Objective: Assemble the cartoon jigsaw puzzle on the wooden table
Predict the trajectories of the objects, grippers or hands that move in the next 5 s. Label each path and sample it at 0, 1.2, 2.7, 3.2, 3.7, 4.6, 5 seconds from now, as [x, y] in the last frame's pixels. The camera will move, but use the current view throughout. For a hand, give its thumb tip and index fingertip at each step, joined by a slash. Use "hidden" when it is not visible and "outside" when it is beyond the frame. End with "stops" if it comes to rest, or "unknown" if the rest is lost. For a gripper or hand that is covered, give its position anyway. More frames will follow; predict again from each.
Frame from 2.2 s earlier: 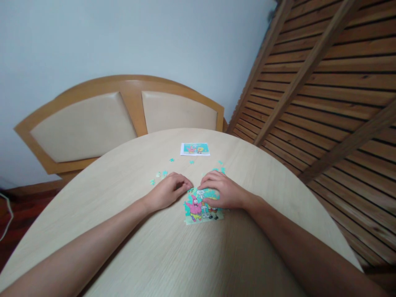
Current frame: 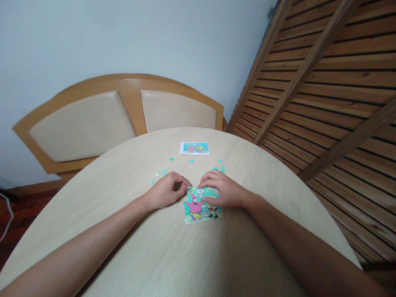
left hand: [187, 188]/[192, 190] [188, 188]/[194, 190] [165, 172]/[163, 174] [186, 187]/[188, 187] [184, 187]/[188, 183] [173, 189]/[171, 189] [175, 190]/[175, 189]
right hand: [203, 200]/[198, 191] [203, 200]/[198, 191] [218, 169]/[215, 165] [207, 188]/[202, 186] [206, 188]/[202, 186] [207, 187]/[203, 187] [192, 210]/[184, 193]

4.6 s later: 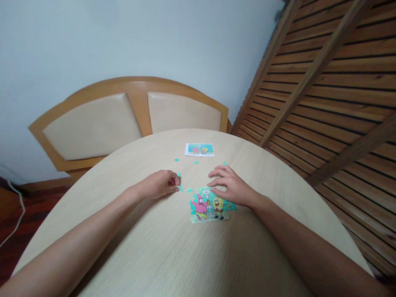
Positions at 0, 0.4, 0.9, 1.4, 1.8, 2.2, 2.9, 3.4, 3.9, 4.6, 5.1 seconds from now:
solid teal puzzle piece: [176, 160] [176, 160] [176, 160] [176, 160] [176, 160] [176, 160] [176, 160] [177, 161] [191, 172] [188, 183] [189, 181]
left hand: [178, 189]/[176, 189] [180, 190]/[180, 189] [182, 192]/[183, 190] [183, 191]/[185, 190] [183, 191]/[183, 192] [165, 167]/[164, 168] [167, 174]/[168, 173] [174, 173]/[176, 160] [184, 185]/[192, 174] [185, 182]/[192, 179] [189, 180]/[190, 183]
right hand: [212, 189]/[208, 188] [196, 211]/[189, 194] [197, 219]/[189, 194] [197, 221]/[189, 194] [197, 221]/[190, 194] [197, 211]/[192, 190] [202, 201]/[198, 192] stops

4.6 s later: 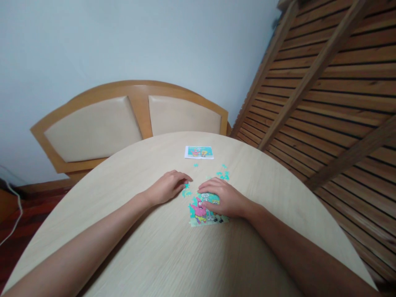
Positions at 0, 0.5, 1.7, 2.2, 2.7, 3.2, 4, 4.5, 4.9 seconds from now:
solid teal puzzle piece: [187, 186] [188, 184] [190, 212] stops
green puzzle piece: [157, 184] [157, 184] [157, 184] [157, 184] [157, 184] [157, 184] [157, 183] [192, 186] [196, 191]
left hand: [184, 184]/[192, 182] [188, 183]/[190, 186] [188, 216]/[189, 215] [187, 213]/[187, 213] [188, 212]/[186, 213] [157, 174]/[157, 172] [156, 185]/[157, 184] [193, 184]/[192, 186] [197, 189]/[197, 192]

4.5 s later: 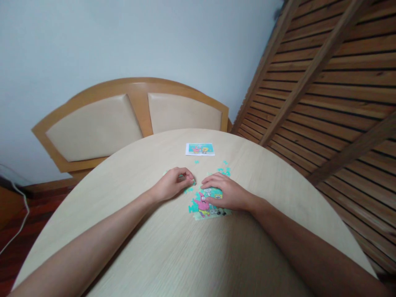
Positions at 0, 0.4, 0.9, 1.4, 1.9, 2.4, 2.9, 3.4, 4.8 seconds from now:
left hand: [195, 181]/[194, 183] [199, 186]/[199, 188] [198, 185]/[199, 188] [197, 185]/[199, 188] [193, 191]/[196, 190] [195, 191]/[197, 190] [196, 191]/[196, 192] [191, 191]/[193, 192] [191, 194]/[200, 193]
right hand: [205, 201]/[201, 191] [205, 202]/[201, 191] [204, 202]/[201, 191] [205, 201]/[198, 190] [206, 201]/[199, 193] [206, 202]/[198, 193] [205, 201]/[198, 193] [205, 202]/[199, 193] [217, 176]/[216, 175]

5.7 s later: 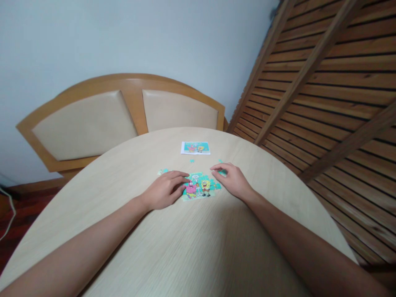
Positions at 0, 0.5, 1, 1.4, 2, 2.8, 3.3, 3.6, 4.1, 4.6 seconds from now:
left hand: [185, 187]/[192, 183] [183, 186]/[190, 181] [183, 185]/[190, 177] [183, 185]/[190, 178] [183, 184]/[190, 177] [182, 183]/[190, 177] [183, 183]/[190, 178] [182, 182]/[188, 175] [179, 178]/[184, 172] [171, 173]/[175, 170]
right hand: [213, 171]/[210, 171] [212, 172]/[211, 172] [213, 171]/[209, 171] [212, 173]/[210, 171] [212, 180]/[213, 182] [212, 185]/[215, 187] [212, 185]/[215, 186] [221, 168]/[219, 168] [223, 168]/[221, 163] [226, 165]/[225, 162]

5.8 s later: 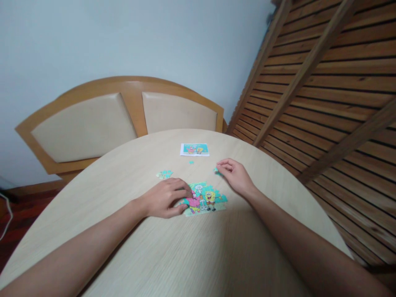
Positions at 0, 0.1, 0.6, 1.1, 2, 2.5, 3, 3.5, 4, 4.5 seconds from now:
teal jigsaw piece: [216, 171] [214, 173] [217, 173] [214, 177] [214, 179] [214, 179] [214, 179] [214, 179] [214, 179] hidden
left hand: [187, 206]/[194, 200] [188, 207]/[194, 201] [168, 173]/[171, 171] [171, 176]/[174, 173] [173, 176]/[175, 173] [163, 168]/[164, 166] [168, 178]/[169, 176] [168, 178]/[170, 176] [168, 177]/[170, 175] [186, 182]/[186, 175]
right hand: [216, 166]/[217, 166] [214, 169]/[214, 169] [218, 169]/[215, 168] [216, 172]/[212, 172] [226, 167]/[222, 167] [227, 167]/[222, 166] [226, 168]/[222, 167] [225, 169]/[221, 167] [225, 169]/[221, 167] [208, 177]/[205, 176]

